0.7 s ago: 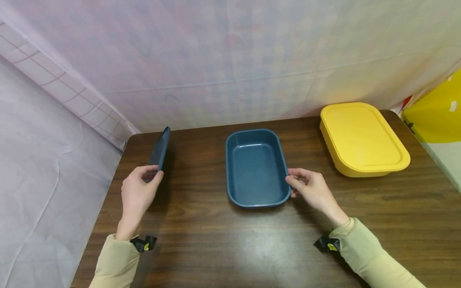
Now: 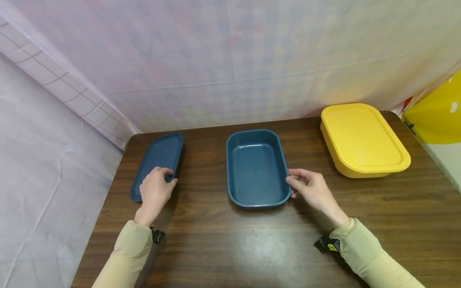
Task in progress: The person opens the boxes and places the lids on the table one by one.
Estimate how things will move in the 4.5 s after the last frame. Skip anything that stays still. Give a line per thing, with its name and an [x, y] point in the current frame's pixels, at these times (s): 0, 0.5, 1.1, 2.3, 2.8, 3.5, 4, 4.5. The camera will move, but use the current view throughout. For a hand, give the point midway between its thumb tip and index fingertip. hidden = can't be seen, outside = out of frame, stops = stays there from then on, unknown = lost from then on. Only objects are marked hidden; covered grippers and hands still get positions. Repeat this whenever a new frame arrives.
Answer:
blue box lid: [158, 165] [154, 165] [149, 165] [142, 164] stops
blue plastic box: [258, 169] [258, 169] [251, 169] [195, 161] [190, 160] stops
left hand: [183, 175] [181, 175] [178, 175] [168, 167] [160, 158] [226, 156] [285, 159] unknown
right hand: [291, 174] [291, 174] [285, 174] [227, 161] [229, 157] [289, 154] [365, 142] unknown

